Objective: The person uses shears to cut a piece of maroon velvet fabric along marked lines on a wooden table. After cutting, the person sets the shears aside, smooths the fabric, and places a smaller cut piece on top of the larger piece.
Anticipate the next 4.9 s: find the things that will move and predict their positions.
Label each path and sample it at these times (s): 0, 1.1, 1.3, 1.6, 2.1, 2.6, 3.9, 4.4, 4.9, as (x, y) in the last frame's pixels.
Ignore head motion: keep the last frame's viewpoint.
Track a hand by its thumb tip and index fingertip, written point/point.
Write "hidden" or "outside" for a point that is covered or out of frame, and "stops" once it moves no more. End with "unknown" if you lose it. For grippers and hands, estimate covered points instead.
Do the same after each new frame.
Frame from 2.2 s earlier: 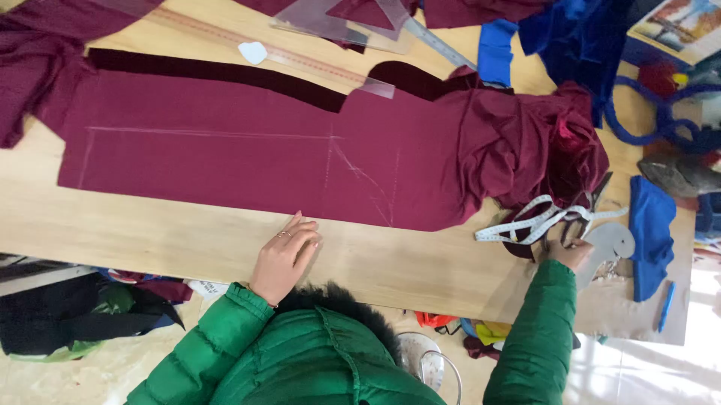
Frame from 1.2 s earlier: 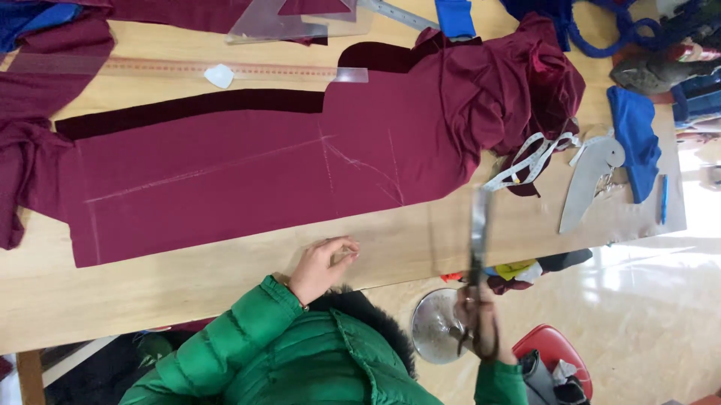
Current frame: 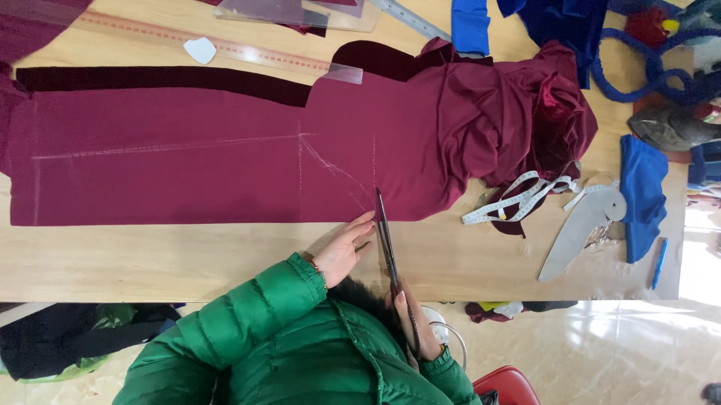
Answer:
large metal shears: (393, 276) (406, 258) (408, 251) (411, 241) (410, 220) (407, 201) (382, 194) (370, 194) (357, 189)
small chalk-marked maroon velvet piece: (201, 183) (201, 183) (201, 183) (201, 183) (201, 183) (201, 183) (197, 185) (184, 188) (170, 188)
left hand: (369, 224)/(374, 213) (367, 223)/(374, 214) (368, 223)/(375, 214) (368, 223)/(375, 214) (370, 225)/(375, 215) (371, 228)/(377, 218) (366, 226)/(373, 222) (345, 226)/(356, 228) (334, 231)/(345, 234)
right hand: (399, 293)/(384, 272) (411, 271)/(397, 254) (413, 263)/(398, 253) (418, 257)/(401, 245) (425, 234)/(405, 225) (422, 213)/(407, 204) (390, 205)/(381, 207) (378, 205)/(369, 210) (364, 199)/(361, 215)

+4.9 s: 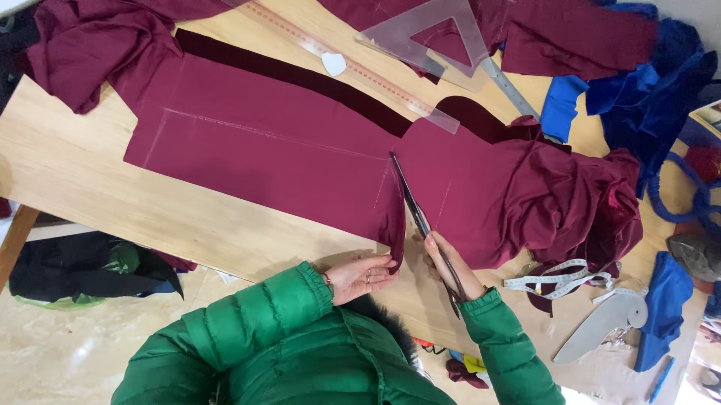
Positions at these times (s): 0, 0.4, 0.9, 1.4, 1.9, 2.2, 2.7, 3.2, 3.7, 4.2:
large metal shears: (424, 225) (417, 227) (415, 226) (438, 221) (456, 179) (439, 170) (433, 170) (419, 166) (412, 162) (382, 158)
small chalk-marked maroon velvet piece: (273, 173) (269, 171) (269, 170) (287, 182) stops
left hand: (390, 256)/(396, 261) (385, 258)/(390, 260) (385, 256)/(391, 257) (406, 263)/(410, 252) (402, 249)/(407, 212) (405, 256)/(409, 217) stops
right hand: (428, 236)/(419, 249) (422, 231)/(411, 250) (420, 231)/(412, 249) (454, 230)/(437, 255) (471, 192)/(453, 174) (454, 184)/(433, 167) (447, 188)/(426, 168) (428, 185)/(407, 167) (427, 176)/(412, 163) (387, 172)/(373, 165)

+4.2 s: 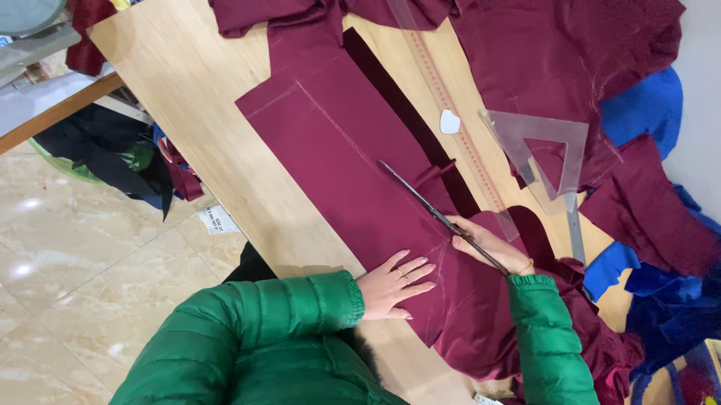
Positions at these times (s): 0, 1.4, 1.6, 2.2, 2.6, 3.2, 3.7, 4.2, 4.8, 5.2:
large metal shears: (444, 220) (400, 177) (396, 172) (379, 153) (373, 145) (359, 134) (351, 133) (391, 222) (473, 289) (368, 305)
left hand: (410, 316)/(432, 284) (414, 324)/(434, 283) (413, 321)/(433, 283) (361, 245)/(377, 215) (355, 241)/(371, 212) (355, 241)/(373, 213) (356, 240)/(374, 213) (355, 236)/(379, 203) (415, 271)/(432, 237) (339, 182)/(360, 148)
right hand: (444, 237)/(430, 219) (403, 191)/(400, 196) (400, 187)/(398, 195) (383, 164)/(378, 174) (374, 152)/(375, 170) (359, 144)/(362, 163) (351, 142)/(356, 161) (380, 234)/(376, 238) (459, 298)/(454, 305) (356, 328)/(352, 314)

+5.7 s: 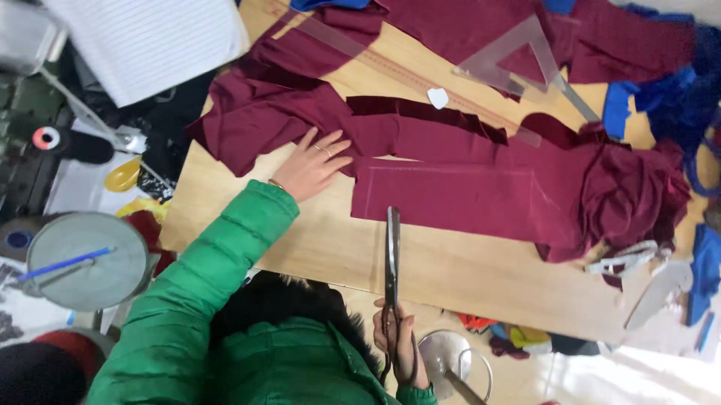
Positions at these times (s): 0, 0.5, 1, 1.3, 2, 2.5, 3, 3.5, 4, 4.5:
large metal shears: (392, 292) (393, 296) (361, 302) (352, 276) (352, 272) (352, 271) (351, 253) (352, 241) stops
left hand: (337, 173)/(349, 160) (330, 142)/(333, 146) (341, 196)/(334, 198) (353, 208)/(347, 218) (349, 208)/(347, 216) (342, 215)/(345, 219) (342, 219)/(346, 219) (342, 219)/(345, 220) (343, 219)/(346, 220) (361, 150)/(364, 147)
right hand: (410, 314)/(374, 303) (409, 306)/(376, 296) (374, 328)/(345, 314) (360, 296)/(336, 283) (361, 295)/(335, 286) (355, 291)/(335, 291) (359, 268)/(332, 271) (357, 256)/(336, 262) (354, 249)/(335, 260) (358, 254)/(335, 259)

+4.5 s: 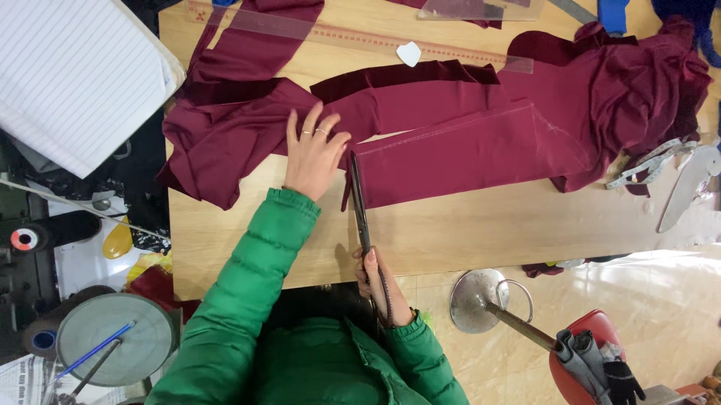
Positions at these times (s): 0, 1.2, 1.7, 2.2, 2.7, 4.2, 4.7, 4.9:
large metal shears: (364, 234) (385, 232) (421, 257) (405, 221) (428, 156) (392, 3) outside outside
left hand: (344, 140)/(347, 135) (331, 131)/(333, 115) (330, 142)/(336, 130) (346, 173)/(347, 162) (348, 235)/(329, 220) (337, 243)/(320, 228) stops
right hand: (372, 248)/(352, 256) (389, 254)/(372, 254) (423, 274)/(403, 268) (409, 246)/(398, 241) (430, 184)/(435, 156) (416, 22)/outside (417, 7)/outside (422, 2)/outside

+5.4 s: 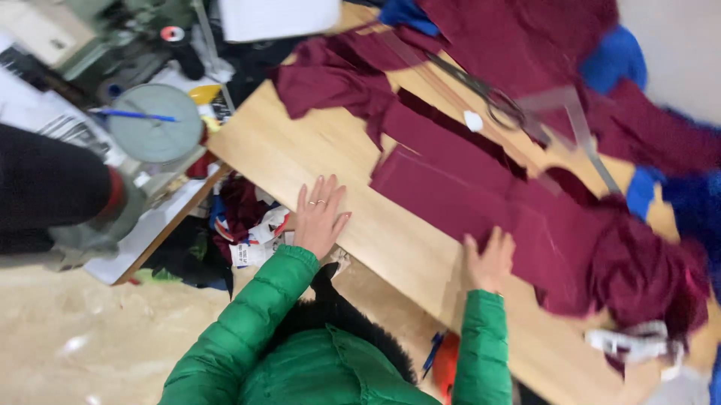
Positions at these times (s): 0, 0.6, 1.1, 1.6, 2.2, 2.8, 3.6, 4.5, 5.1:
small chalk-marked maroon velvet piece: (464, 214) (415, 225) (435, 247) (530, 222) (576, 96) stops
large maroon velvet fabric: (597, 236) (597, 236) (597, 236) (597, 236) (582, 248) (594, 240) (576, 235) (532, 168) (516, 174)
white tailor's chalk: (473, 120) (473, 120) (473, 120) (473, 120) (473, 120) (476, 121) (498, 55) stops
white measuring tape: (631, 342) (631, 342) (631, 342) (631, 342) (631, 342) (631, 342) (631, 342) (631, 342) (605, 341)
left hand: (349, 214)/(345, 186) (394, 243)/(380, 197) (416, 251)/(414, 240) (513, 163)/(504, 155) (477, 148)/(482, 143) (475, 127)/(473, 117) (503, 124)/(513, 108) (461, 49)/(473, 32) (451, 184)/(463, 171)
right hand: (468, 239)/(497, 226) (457, 289)/(482, 273) (490, 293)/(495, 289) (589, 261)/(602, 248) (602, 223)/(609, 216) (587, 265)/(594, 262) (574, 258)/(590, 235) (470, 204)/(481, 190) (564, 324)/(571, 325)

